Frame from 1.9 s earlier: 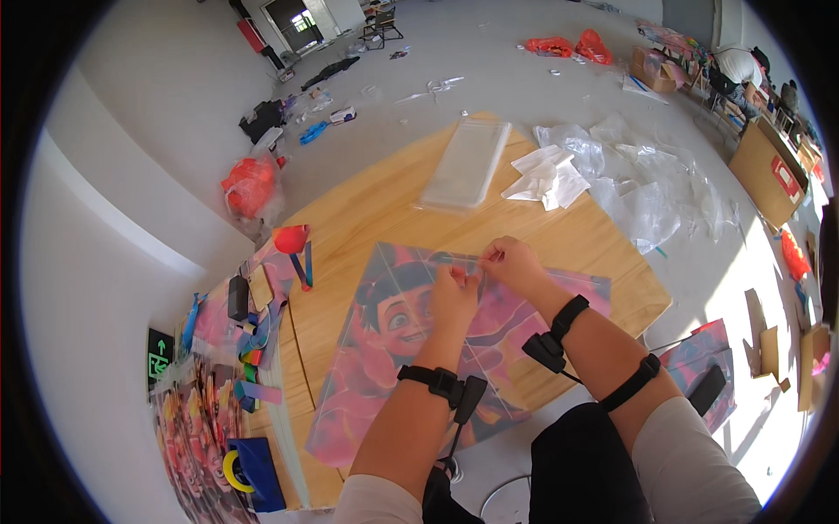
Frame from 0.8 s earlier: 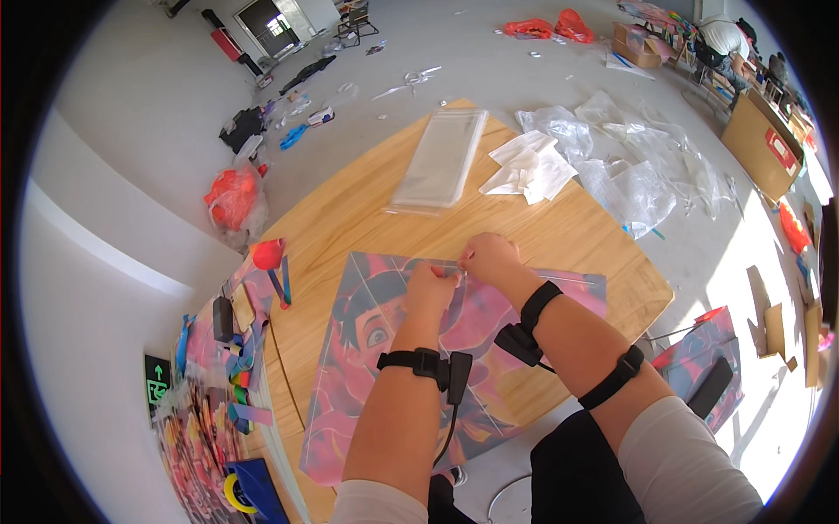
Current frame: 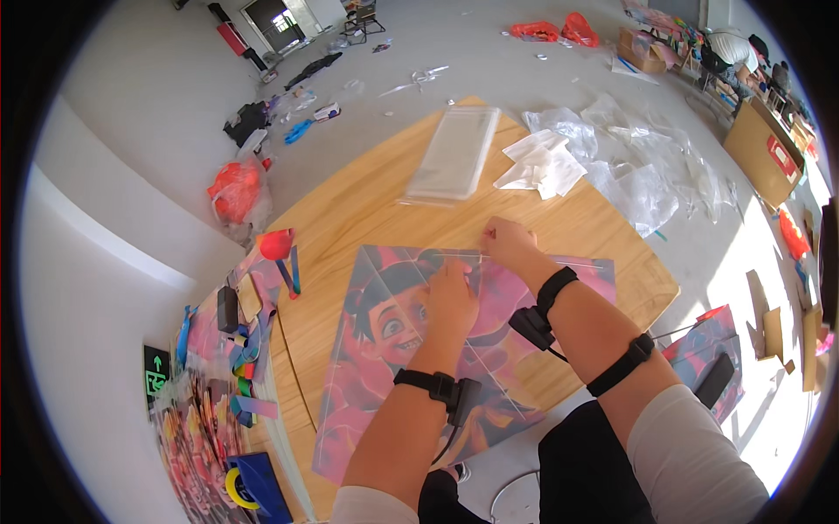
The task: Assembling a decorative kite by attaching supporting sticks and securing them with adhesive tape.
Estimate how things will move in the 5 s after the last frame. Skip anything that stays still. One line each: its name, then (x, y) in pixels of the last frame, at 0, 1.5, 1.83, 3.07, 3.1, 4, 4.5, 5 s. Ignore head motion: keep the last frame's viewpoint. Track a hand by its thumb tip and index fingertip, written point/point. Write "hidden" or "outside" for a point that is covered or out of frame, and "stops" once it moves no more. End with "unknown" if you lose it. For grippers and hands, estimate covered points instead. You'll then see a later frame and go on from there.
pink cartoon character kite: (456, 343) (433, 317) (425, 331) (429, 344) (426, 340) (428, 334) (428, 349) (432, 349)
left hand: (465, 285)/(462, 277) (470, 380)/(452, 348) (435, 409)/(424, 384) (470, 472)/(459, 449) (470, 463)/(455, 440) (506, 430)/(483, 404) (502, 448)/(491, 422) (355, 511)/(342, 501)
right hand: (480, 246)/(485, 236) (593, 481)/(580, 464) (587, 483)/(573, 469) (561, 453)/(549, 451) (562, 453)/(550, 451) (576, 457)/(564, 455) (597, 442)/(584, 445) (595, 428)/(584, 428)

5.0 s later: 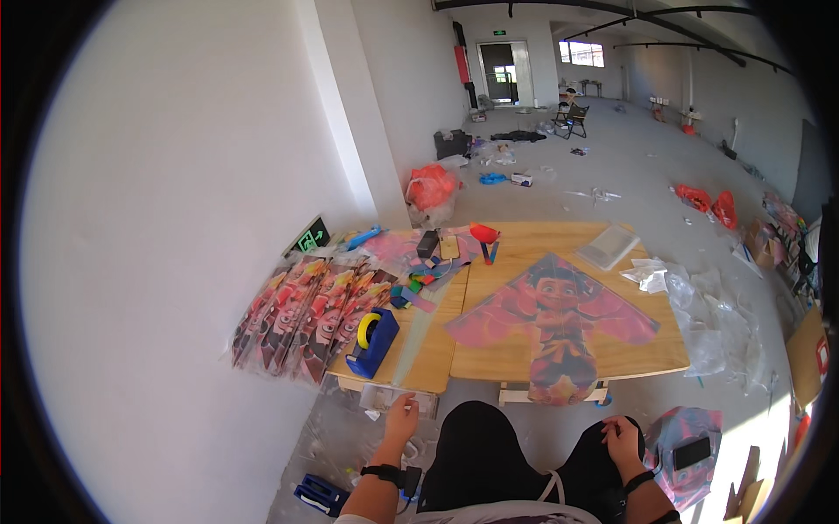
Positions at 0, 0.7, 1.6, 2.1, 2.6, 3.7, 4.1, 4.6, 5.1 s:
multicolored ribbon strip: hidden hidden hidden hidden hidden (463, 225) (541, 341) (553, 418) (544, 432)
left hand: (419, 406)/(416, 395) (445, 335)/(445, 325) (484, 268)/(479, 274) (484, 268)/(484, 274) (482, 267)/(480, 270) (462, 226)/(464, 227) (530, 378)/(531, 366) (533, 452)/(542, 424) (528, 421)/(540, 412)
right hand: (611, 428)/(605, 422) (617, 431)/(610, 421) (634, 429)/(627, 429) (628, 423)/(620, 425) (631, 427)/(622, 430) (619, 432)/(611, 428) (577, 419)/(576, 404) (560, 407)/(554, 407) (538, 419)/(539, 439)

